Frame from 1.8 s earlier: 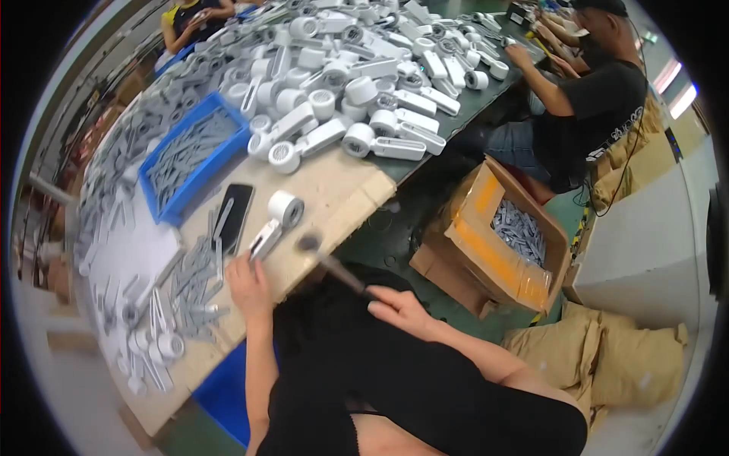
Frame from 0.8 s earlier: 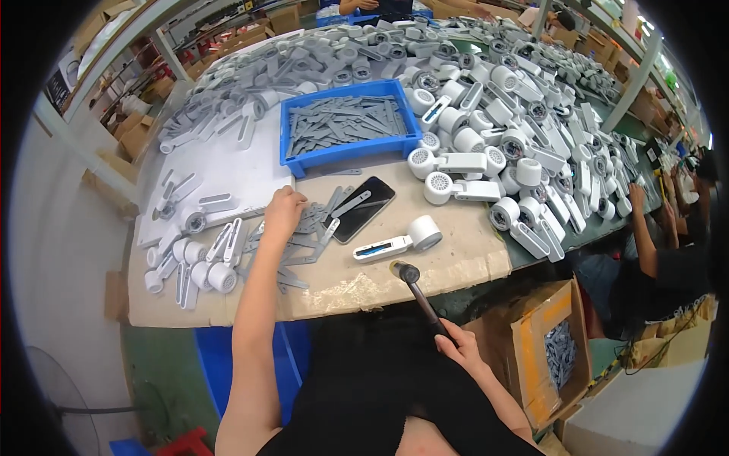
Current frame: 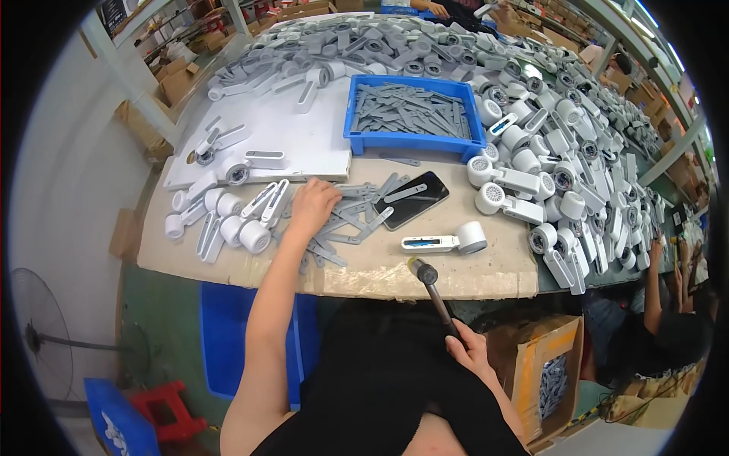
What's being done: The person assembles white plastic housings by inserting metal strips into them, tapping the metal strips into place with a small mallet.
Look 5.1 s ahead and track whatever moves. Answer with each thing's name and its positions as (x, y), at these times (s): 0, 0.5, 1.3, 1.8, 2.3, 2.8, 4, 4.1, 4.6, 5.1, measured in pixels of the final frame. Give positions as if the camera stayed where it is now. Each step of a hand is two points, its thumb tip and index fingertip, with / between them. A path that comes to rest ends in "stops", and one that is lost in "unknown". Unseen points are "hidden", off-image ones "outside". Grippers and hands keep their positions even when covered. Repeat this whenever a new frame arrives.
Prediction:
small mallet: (440, 304) (446, 300) (438, 288) (464, 297) (474, 298) (466, 273) (467, 279) (466, 279) (466, 276) (462, 274)
gray metal strip: hidden hidden (368, 243) (428, 232) (438, 240) (434, 244) (408, 232) (411, 234) (400, 246) (409, 246)
left hand: (338, 200)/(339, 192) (352, 223)/(350, 210) (367, 251)/(364, 237) (429, 243)/(434, 229) (435, 243)/(438, 234) (435, 251)/(438, 238) (419, 244)/(415, 236) (419, 248)/(417, 240) (398, 255)/(412, 247) (409, 261)/(417, 249)
right hand: (446, 338)/(447, 319) (449, 335)/(450, 317) (445, 323)/(445, 306) (467, 332)/(469, 314) (473, 335)/(476, 318) (472, 313)/(474, 299) (469, 321)/(467, 306) (468, 320)/(468, 307) (468, 316)/(466, 303) (465, 315)/(464, 302)

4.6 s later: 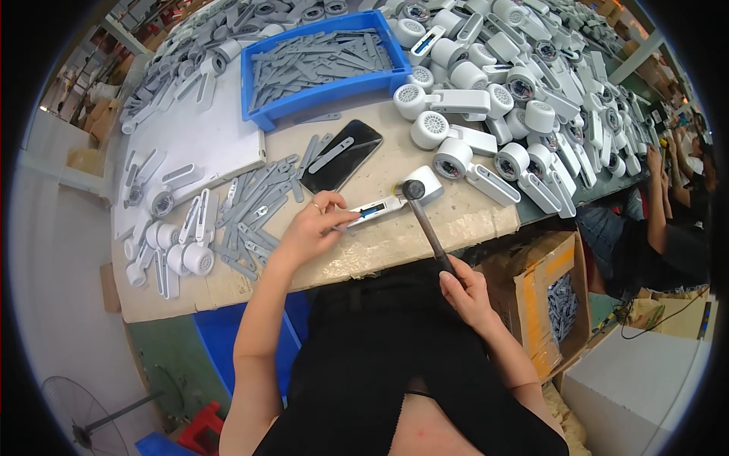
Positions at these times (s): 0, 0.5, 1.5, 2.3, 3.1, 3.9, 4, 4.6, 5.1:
small mallet: (428, 228) (423, 227) (423, 228) (448, 233) (437, 229) (431, 220) (441, 221) (419, 234) (393, 246)
gray metal strip: (342, 217) (352, 214) (372, 208) (388, 200) (389, 203) (380, 204) (383, 203) (370, 211) (381, 206)
left hand: (343, 227)/(355, 214) (357, 231)/(360, 216) (375, 220)/(376, 205) (384, 198)/(384, 189) (387, 206)/(392, 191) (385, 204)/(383, 199) (386, 204)/(384, 198) (372, 219)/(361, 205) (371, 219)/(361, 206)
right hand: (441, 274)/(437, 258) (438, 274)/(435, 257) (439, 274)/(435, 256) (457, 280)/(454, 264) (448, 275)/(445, 257) (454, 265)/(454, 248) (456, 267)/(455, 251) (442, 279)/(442, 257) (423, 284)/(420, 263)

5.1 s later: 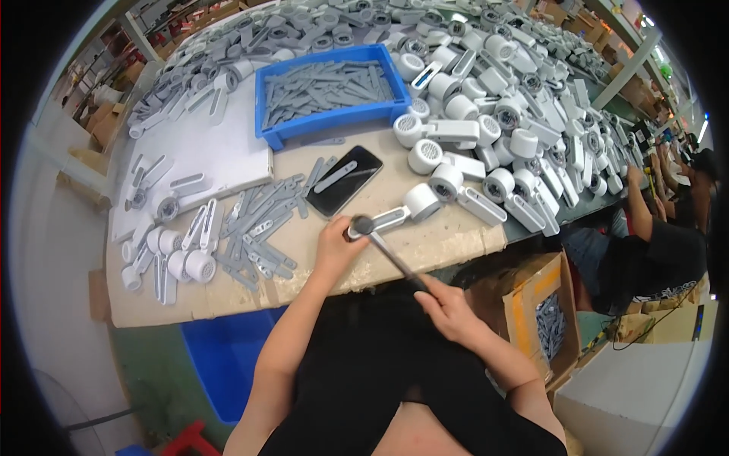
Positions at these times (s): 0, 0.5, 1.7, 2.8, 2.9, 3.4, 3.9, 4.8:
small mallet: (392, 256) (382, 260) (461, 224) (506, 222) (503, 223) (484, 213) (431, 208) (427, 207)
white plastic fan housing: (400, 213) (400, 212) (354, 29) hidden hidden hidden hidden hidden
white plastic fan housing: (464, 195) (464, 195) (464, 195) (473, 198) (460, 195) (381, 224) (371, 231) (371, 231)
left hand: (369, 234)/(361, 222) (372, 235)/(362, 220) (339, 34)/(337, 46) (463, 212)/(477, 190) (470, 214)/(482, 197) (361, 247)/(350, 229) (271, 200)/(269, 186) (281, 232)/(271, 209)
right hand: (420, 291)/(416, 273) (414, 293)/(411, 275) (465, 263)/(459, 245) (498, 258)/(493, 241) (498, 262)/(493, 244) (479, 253)/(472, 236) (435, 247)/(427, 230) (432, 245)/(424, 230)

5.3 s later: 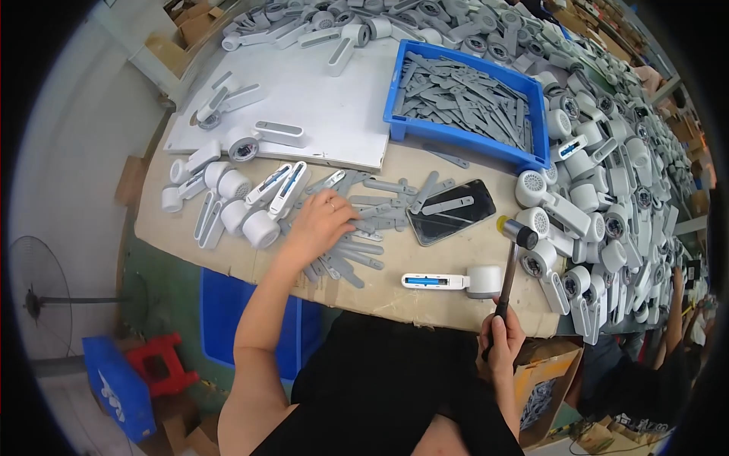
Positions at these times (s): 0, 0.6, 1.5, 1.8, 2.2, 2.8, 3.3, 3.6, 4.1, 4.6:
small mallet: (508, 277) (515, 310) (490, 308) (486, 309) (461, 310) (457, 320) (494, 334) (458, 320) (452, 329) (464, 316)
gray metal strip: hidden (439, 272) (438, 275) (439, 275) (425, 272) (423, 272) (440, 278) (437, 279) (440, 276) (439, 274)
left hand: (350, 228)/(356, 215) (432, 274)/(437, 267) (439, 277)/(445, 269) (439, 278)/(442, 272) (421, 280)/(422, 261) (425, 281)/(422, 264) (432, 288)/(432, 272) (435, 288)/(433, 273) (423, 288)/(418, 273) (423, 286)/(422, 272)
right hand: (496, 317)/(494, 297) (498, 349)/(499, 328) (483, 352)/(487, 333) (482, 353)/(487, 336) (470, 358)/(475, 338) (461, 357)/(466, 336) (475, 366)/(481, 344) (463, 367)/(469, 348) (455, 368)/(458, 348) (465, 364)/(469, 347)

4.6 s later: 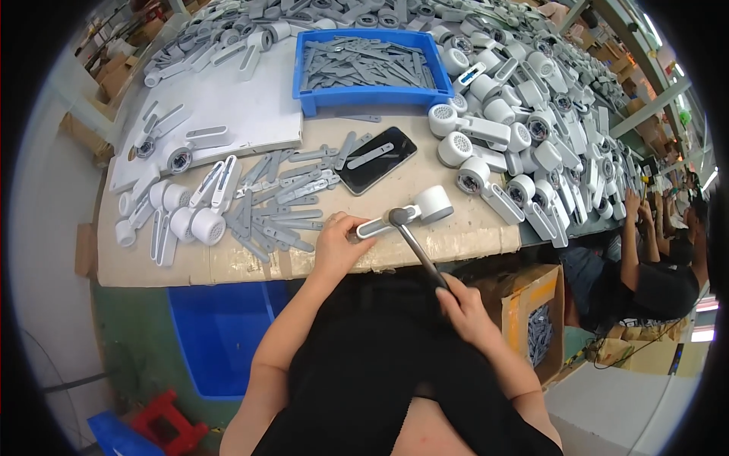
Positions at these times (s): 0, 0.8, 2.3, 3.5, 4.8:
small mallet: (419, 251) (432, 240) (548, 238) (471, 222) (458, 243)
white plastic fan housing: (486, 188) (486, 188) (483, 196) (409, 216) (417, 216)
left hand: (371, 240)/(366, 227) (382, 224)/(387, 198) (494, 221)/(509, 209) (301, 176)/(299, 165) (392, 222)/(395, 214)
right hand: (439, 297)/(437, 280) (450, 279)/(446, 268) (531, 263)/(532, 242) (465, 252)/(459, 228) (458, 286)/(456, 269)

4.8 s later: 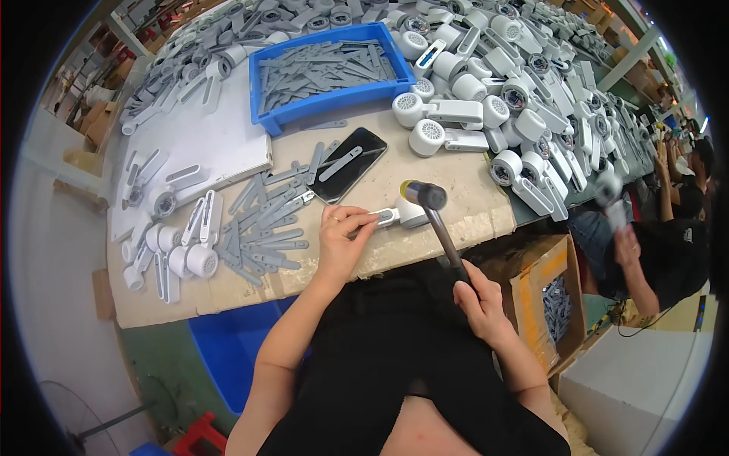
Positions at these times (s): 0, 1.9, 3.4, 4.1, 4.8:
small mallet: (444, 236) (408, 250) (410, 244) (427, 223) (464, 206)
white plastic fan housing: (396, 215) (392, 210) (393, 205) (398, 197) (331, 3)
gray metal strip: (371, 222) (361, 221) (364, 217) (378, 207) hidden
left hand: (373, 225)/(375, 217) (363, 230)/(354, 218) (364, 229)/(357, 215) (365, 227)/(373, 201) (311, 4)/(304, 3)
right hand: (450, 281)/(447, 263) (425, 289)/(423, 271) (429, 288)/(426, 268) (444, 262)/(441, 256) (466, 248)/(458, 232)

